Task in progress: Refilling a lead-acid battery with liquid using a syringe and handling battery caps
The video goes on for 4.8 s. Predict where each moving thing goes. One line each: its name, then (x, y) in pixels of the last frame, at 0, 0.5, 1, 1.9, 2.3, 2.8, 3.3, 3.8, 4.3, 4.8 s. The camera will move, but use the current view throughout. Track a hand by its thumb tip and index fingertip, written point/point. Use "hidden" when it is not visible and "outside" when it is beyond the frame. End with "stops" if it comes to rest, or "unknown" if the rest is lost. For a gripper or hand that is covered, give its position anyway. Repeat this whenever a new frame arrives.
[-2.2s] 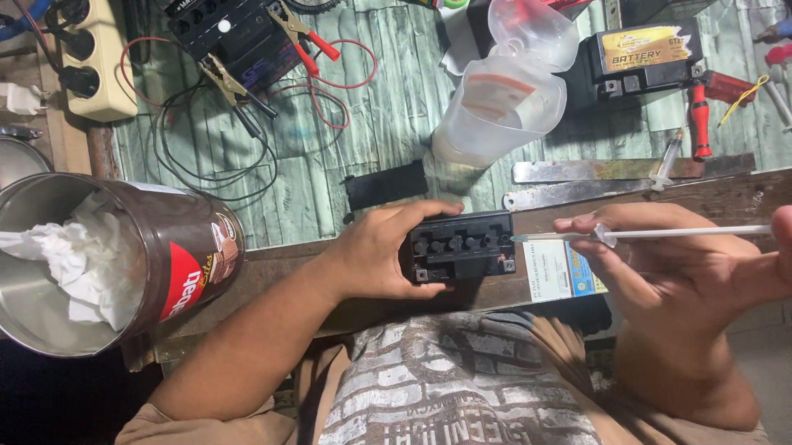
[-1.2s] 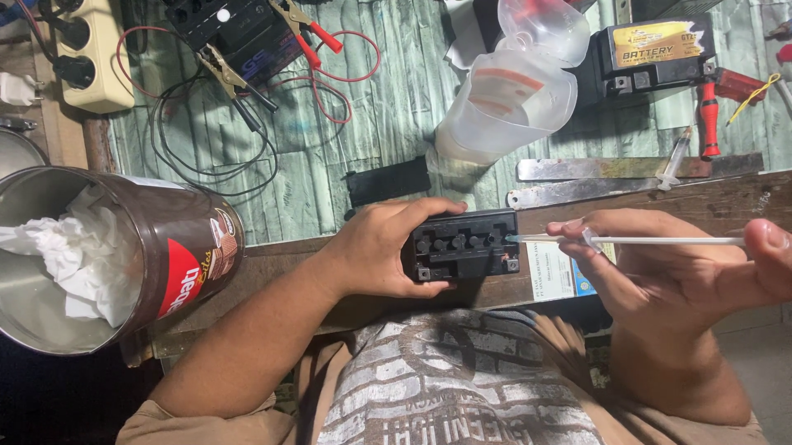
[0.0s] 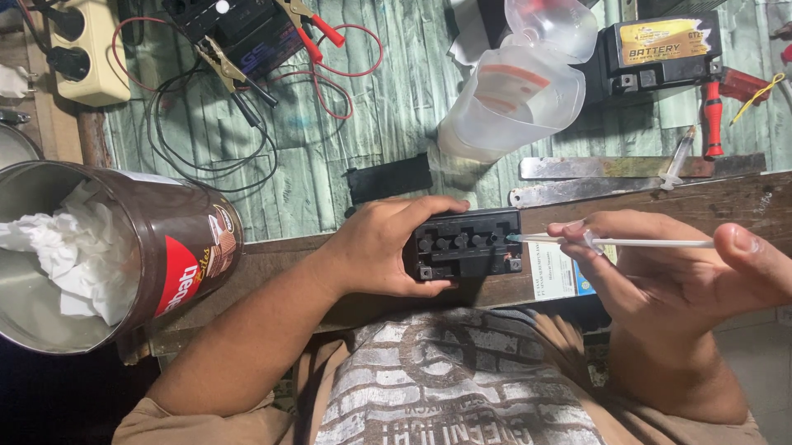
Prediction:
thin clear syringe with white plunger: (606, 241) (577, 249) (568, 247) (562, 245) (559, 242) stops
right hand: (577, 243)/(714, 236) (551, 253)/(669, 264) (547, 254)/(653, 250) (542, 246)/(640, 245) (538, 246)/(630, 235) (537, 250)/(611, 233) (540, 248)/(604, 233) (541, 244)/(605, 236) (541, 247)/(599, 238) (539, 243)/(595, 242)

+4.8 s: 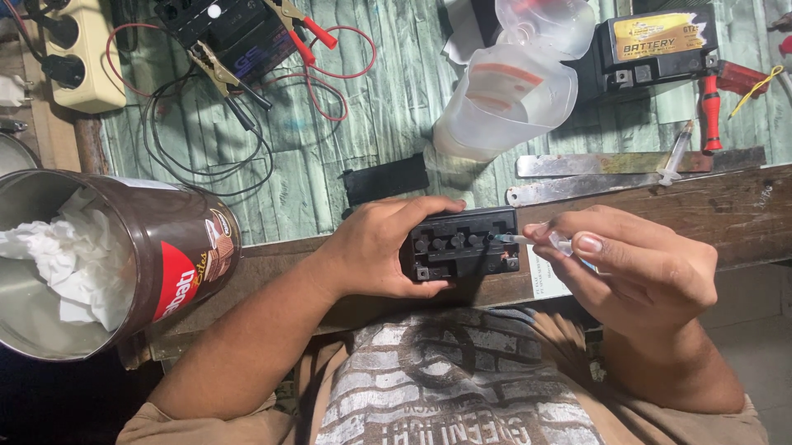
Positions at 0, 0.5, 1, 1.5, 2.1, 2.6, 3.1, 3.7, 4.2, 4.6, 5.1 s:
thin clear syringe with white plunger: (548, 242) (548, 241) (547, 239) (575, 247) (637, 230) (648, 224) (653, 205) (634, 188) (648, 186) (711, 133) (577, 27)
left hand: (446, 285)/(457, 207) (447, 285)/(458, 207) (446, 285)/(458, 205) (452, 291)/(465, 217) (453, 292)/(466, 222) (451, 285)/(462, 213) (454, 281)/(464, 209) (458, 274)/(466, 210) (454, 278)/(463, 206) (450, 279)/(458, 203) (443, 305)/(429, 168)
right hand: (534, 241)/(588, 240) (535, 243)/(577, 239) (540, 246)/(573, 238) (576, 245)/(623, 241) (650, 230)/(742, 210) (668, 223)/(748, 202) (679, 204)/(748, 176) (657, 185)/(729, 157) (672, 182)/(750, 152) (760, 123)/(770, 105) (565, 37)/outside

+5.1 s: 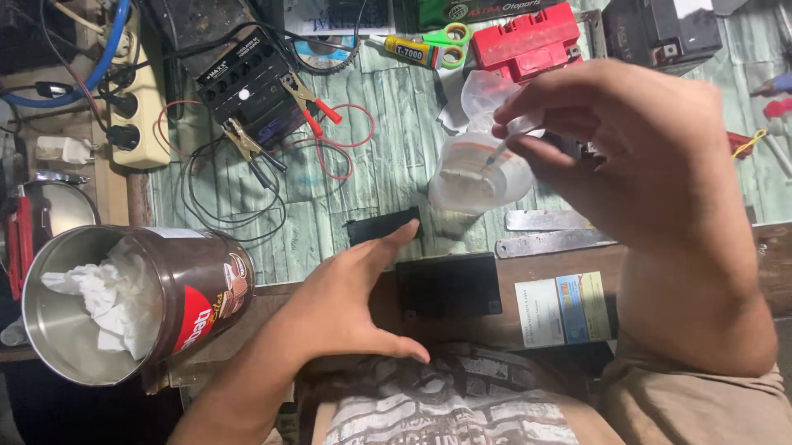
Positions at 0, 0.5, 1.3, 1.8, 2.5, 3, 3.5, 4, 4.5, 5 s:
thin clear syringe with white plunger: (514, 133) (519, 123) (494, 136) (486, 127) (484, 130) (486, 131) (490, 130) stops
left hand: (422, 352)/(414, 227) (453, 179)/(412, 184) (483, 146)/(484, 135) (487, 145)/(486, 131) (474, 147)/(485, 134) (483, 142)/(486, 135) (483, 146)/(484, 134) stops
right hand: (506, 139)/(528, 101) (499, 135)/(516, 114) (490, 138)/(498, 124) (494, 134)/(492, 125) (491, 128)/(495, 123) (494, 125)/(504, 125) (501, 122)/(510, 116) (502, 123)/(518, 116) (503, 123)/(522, 118) (512, 121)/(527, 113)

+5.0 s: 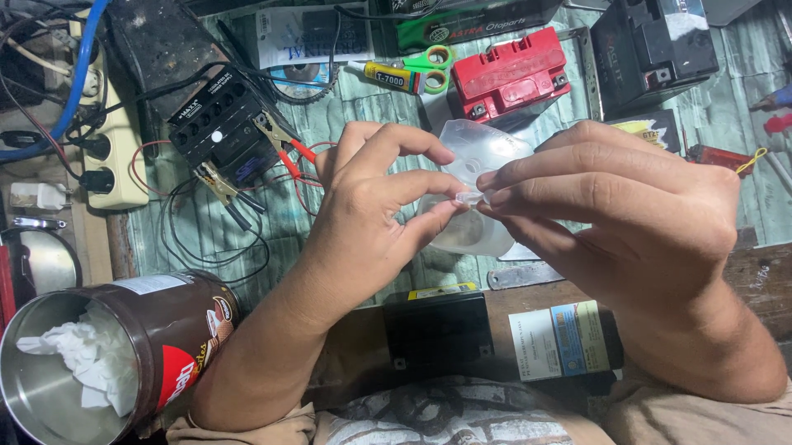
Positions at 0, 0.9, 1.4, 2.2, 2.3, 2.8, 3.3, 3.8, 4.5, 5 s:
thin clear syringe with white plunger: (471, 198) (478, 197) (481, 197) (469, 190) (470, 187) (474, 196) (493, 196) (662, 303) (531, 390) (498, 388)
left hand: (463, 205)/(461, 197) (465, 207)/(465, 196) (467, 205)/(464, 197) (468, 201)/(463, 195) (468, 201)/(462, 194) (452, 206)/(460, 196) (415, 270)/(403, 227) (373, 376)/(388, 302) (421, 406)/(418, 307) (423, 392)/(417, 303)
right hand: (484, 205)/(501, 194) (490, 205)/(520, 189) (489, 200)/(531, 190) (491, 208)/(497, 147) (481, 215)/(489, 143) (475, 232)/(511, 157) (475, 197)/(598, 160) (649, 289)/(670, 272) (516, 368)/outside (493, 384)/(555, 439)

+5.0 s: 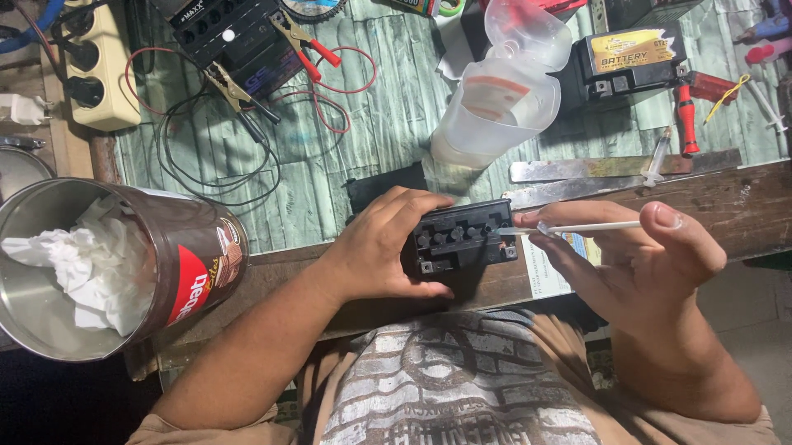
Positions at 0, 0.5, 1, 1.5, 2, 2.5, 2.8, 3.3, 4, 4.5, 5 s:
thin clear syringe with white plunger: (559, 229) (543, 227) (544, 226) (542, 226) (539, 225) (536, 225) stops
right hand: (541, 247)/(641, 230) (526, 237)/(617, 224) (524, 231)/(618, 228) (525, 238)/(611, 222) (528, 242)/(606, 213) (529, 240)/(591, 210) (529, 241)/(589, 206) (522, 237)/(581, 210) (522, 234)/(573, 211) (521, 235)/(565, 217) (522, 236)/(556, 216)

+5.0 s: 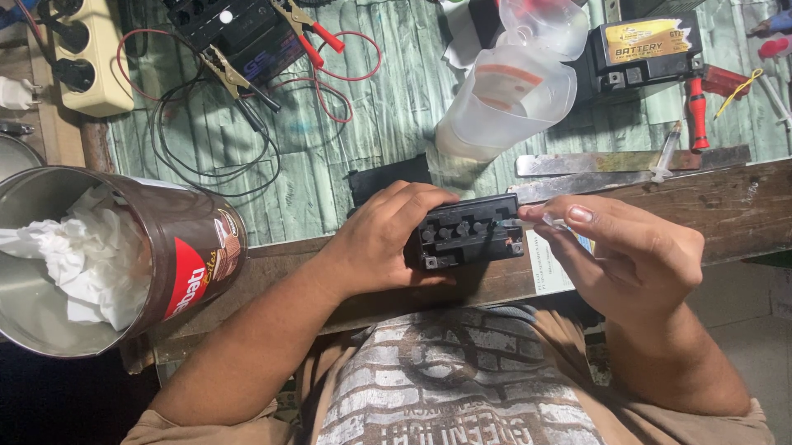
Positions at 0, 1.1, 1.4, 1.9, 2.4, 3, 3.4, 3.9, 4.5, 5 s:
thin clear syringe with white plunger: (542, 221) (540, 222) (539, 221) (577, 215) (681, 57) (553, 20) (525, 22) (522, 31) stops
left hand: (456, 283)/(454, 199) (456, 280)/(454, 199) (456, 279)/(454, 199) (437, 297)/(437, 178) (427, 176)/(418, 149) (553, 42)/outside (525, 57)/outside (540, 46)/outside (533, 44)/(532, 6) (537, 47)/(522, 20)
right hand: (532, 233)/(570, 212) (541, 226)/(563, 220) (543, 224)/(561, 217) (583, 210)/(635, 193) outside/(726, 24) (542, 10)/outside (533, 30)/(533, 12) (549, 36)/(531, 23) (553, 25)/(536, 24) (556, 14)/(545, 18)

